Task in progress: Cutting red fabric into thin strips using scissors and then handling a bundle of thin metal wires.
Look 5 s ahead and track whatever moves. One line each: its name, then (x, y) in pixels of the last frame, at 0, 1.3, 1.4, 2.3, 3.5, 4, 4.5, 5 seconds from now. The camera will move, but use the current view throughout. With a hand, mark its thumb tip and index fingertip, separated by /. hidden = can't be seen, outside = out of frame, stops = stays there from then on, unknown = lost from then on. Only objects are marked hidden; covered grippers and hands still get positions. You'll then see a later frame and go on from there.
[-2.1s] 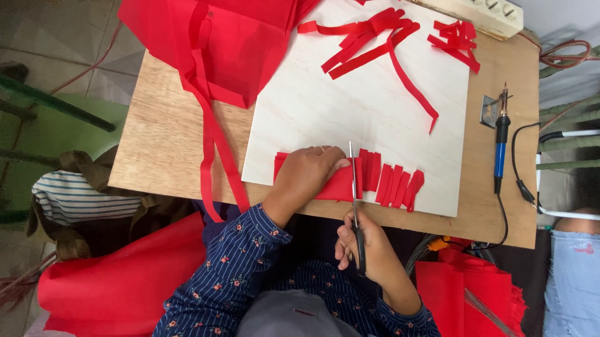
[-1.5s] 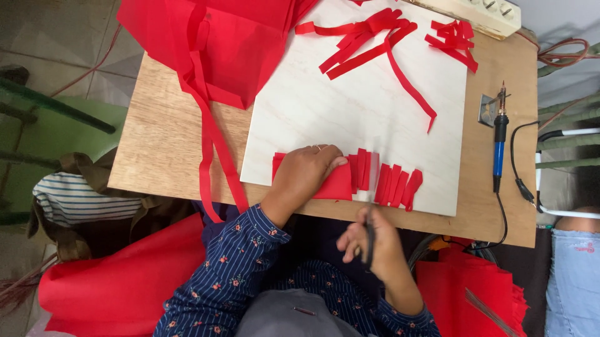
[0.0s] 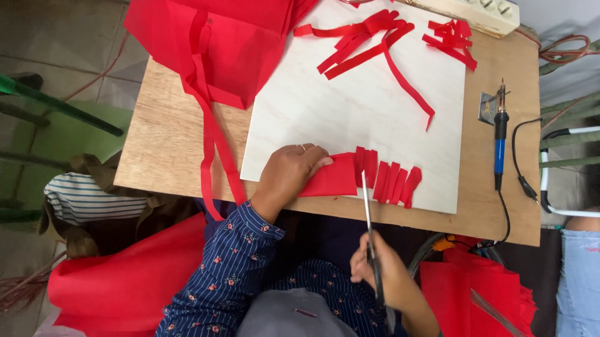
black-handled scissors: (370, 234) (353, 226) (353, 226) (353, 226) (351, 212) (350, 207) (352, 241) (343, 227)
right hand: (351, 263)/(358, 258) (336, 245)/(346, 245) (336, 246)/(346, 247) (337, 245)/(348, 247) (334, 232)/(345, 237) (330, 222)/(341, 228) (336, 262)/(345, 262) (327, 243)/(335, 244)

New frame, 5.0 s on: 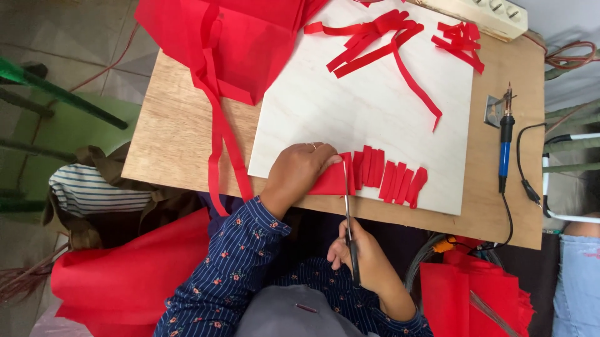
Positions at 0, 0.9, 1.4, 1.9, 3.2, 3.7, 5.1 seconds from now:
black-handled scissors: (349, 225) (350, 223) (349, 224) (349, 224) (349, 216) (347, 212) (399, 192)
folded red fabric piece: (326, 182) (327, 181) (327, 181) (327, 180) (327, 182) (325, 185) (327, 210)
left hand: (340, 157)/(327, 159) (340, 158)/(328, 159) (340, 158)/(329, 158) (340, 157)/(328, 158) (341, 161)/(329, 159) (340, 163)/(331, 162) (333, 193)/(328, 190)
right hand: (333, 240)/(340, 242) (333, 242)/(343, 245) (332, 242)/(342, 245) (332, 241)/(345, 246) (332, 233)/(343, 239) (328, 226)/(340, 233) (358, 212)/(377, 210)

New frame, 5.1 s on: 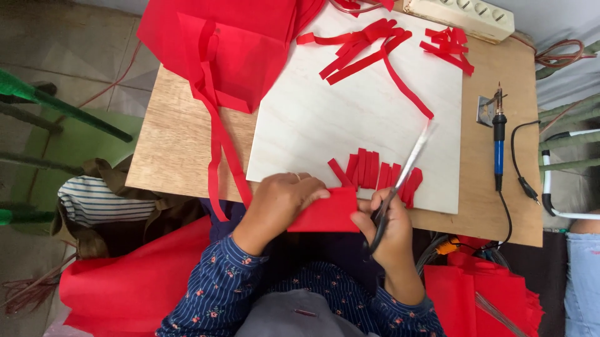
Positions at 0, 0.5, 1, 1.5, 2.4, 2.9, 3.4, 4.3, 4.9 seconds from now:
black-handled scissors: (394, 192) (341, 243) (350, 235) (352, 233) (354, 230) (356, 227) (353, 224) (357, 213) (402, 183)
folded red fabric piece: (323, 212) (309, 187) (318, 190) (320, 189) (325, 196) (326, 197) (325, 195) (328, 198) (327, 214)
left hand: (328, 194)/(324, 192) (306, 167)/(294, 167) (317, 175)/(308, 171) (318, 172)/(310, 169) (326, 179)/(319, 178) (326, 178)/(321, 178) (325, 177)/(323, 174) (333, 179)/(335, 172) (339, 197)/(337, 189)
right hand: (354, 213)/(373, 210) (322, 271)/(335, 257) (330, 260)/(341, 249) (333, 259)/(347, 255) (339, 254)/(349, 252) (342, 252)/(351, 250) (336, 248)/(348, 246) (342, 235)/(347, 236) (348, 209)/(377, 198)

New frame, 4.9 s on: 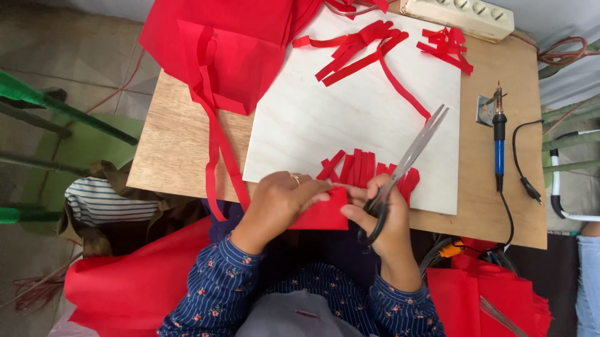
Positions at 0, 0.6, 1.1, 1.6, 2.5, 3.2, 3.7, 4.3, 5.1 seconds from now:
black-handled scissors: (394, 182) (400, 207) (393, 192) (394, 187) (325, 242) (330, 237) (333, 232) (337, 228) (340, 222)
folded red fabric piece: (319, 213) (325, 225) (313, 213) (314, 214) (292, 192) (295, 191) (299, 188) (306, 196) (313, 195)
left hand: (330, 196)/(329, 188) (314, 226)/(305, 205) (311, 246)/(323, 232) (318, 237)/(322, 201) (300, 209)/(297, 184) (304, 210)/(299, 182) (307, 205)/(304, 174) (315, 212)/(314, 183) (320, 211)/(321, 178)
right hand: (340, 208)/(370, 197) (344, 209)/(379, 214) (338, 197)/(368, 198) (337, 195)/(372, 197) (307, 271)/(318, 252) (310, 262)/(324, 254) (316, 259)/(332, 257) (322, 254)/(333, 252) (325, 245)/(334, 245)

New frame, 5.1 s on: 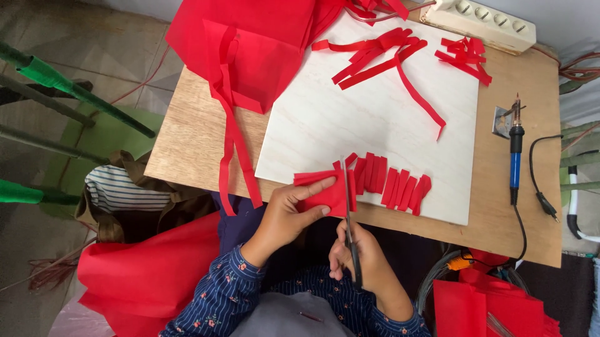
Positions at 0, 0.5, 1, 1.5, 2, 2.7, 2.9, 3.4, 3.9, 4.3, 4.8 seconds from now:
black-handled scissors: (349, 223) (357, 204) (342, 232) (339, 230) (339, 228) (341, 224) (341, 224) (346, 221) (345, 219) (349, 212) (356, 202)
folded red fabric piece: (323, 194) (328, 179) (310, 169) (310, 174) (312, 175) (314, 173) (315, 173) (322, 184) (323, 183) (328, 185) (329, 177)
left hand: (329, 210)/(332, 178) (335, 194)/(339, 163) (326, 187)/(318, 153) (328, 193)/(321, 160) (331, 195)/(324, 161) (332, 192)/(322, 152) (332, 191)/(321, 149) (329, 191)/(328, 165) (331, 188)/(329, 163) (335, 191)/(335, 166) (335, 183)/(335, 159)
right hand: (333, 244)/(341, 245) (336, 221)/(346, 226) (323, 252)/(331, 246) (318, 248)/(330, 244) (320, 247)/(331, 244) (323, 246)/(336, 245) (323, 243)/(337, 244) (331, 243)/(339, 242) (325, 237)/(337, 241) (332, 230)/(341, 234) (345, 213)/(345, 222)

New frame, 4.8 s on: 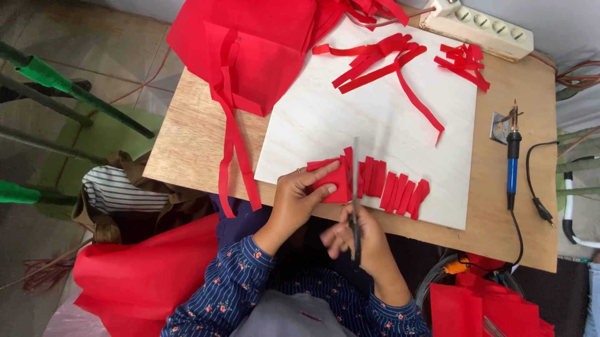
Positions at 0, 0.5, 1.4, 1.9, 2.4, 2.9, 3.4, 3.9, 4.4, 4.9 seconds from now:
black-handled scissors: (355, 206) (392, 198) (335, 240) (341, 235) (343, 232) (343, 229) (347, 225) (346, 223) (352, 208) (335, 231)
folded red fabric piece: (329, 181) (335, 195) (318, 183) (322, 184) (325, 182) (326, 182) (329, 191) (329, 189) (329, 175) (315, 170)
left hand: (334, 187)/(335, 163) (335, 210)/(342, 185) (316, 199)/(319, 172) (319, 200)/(324, 172) (323, 198)/(326, 169) (324, 196)/(328, 167) (328, 205)/(334, 176) (328, 203)/(335, 174) (328, 188)/(335, 159) (318, 189)/(319, 154)
right hand: (345, 217)/(344, 225) (346, 209)/(368, 210) (314, 262)/(328, 255) (320, 256)/(334, 251) (323, 253)/(338, 252) (324, 251)/(339, 252) (329, 247)/(340, 250) (328, 242)/(340, 245) (330, 223)/(338, 227) (319, 251)/(325, 247)

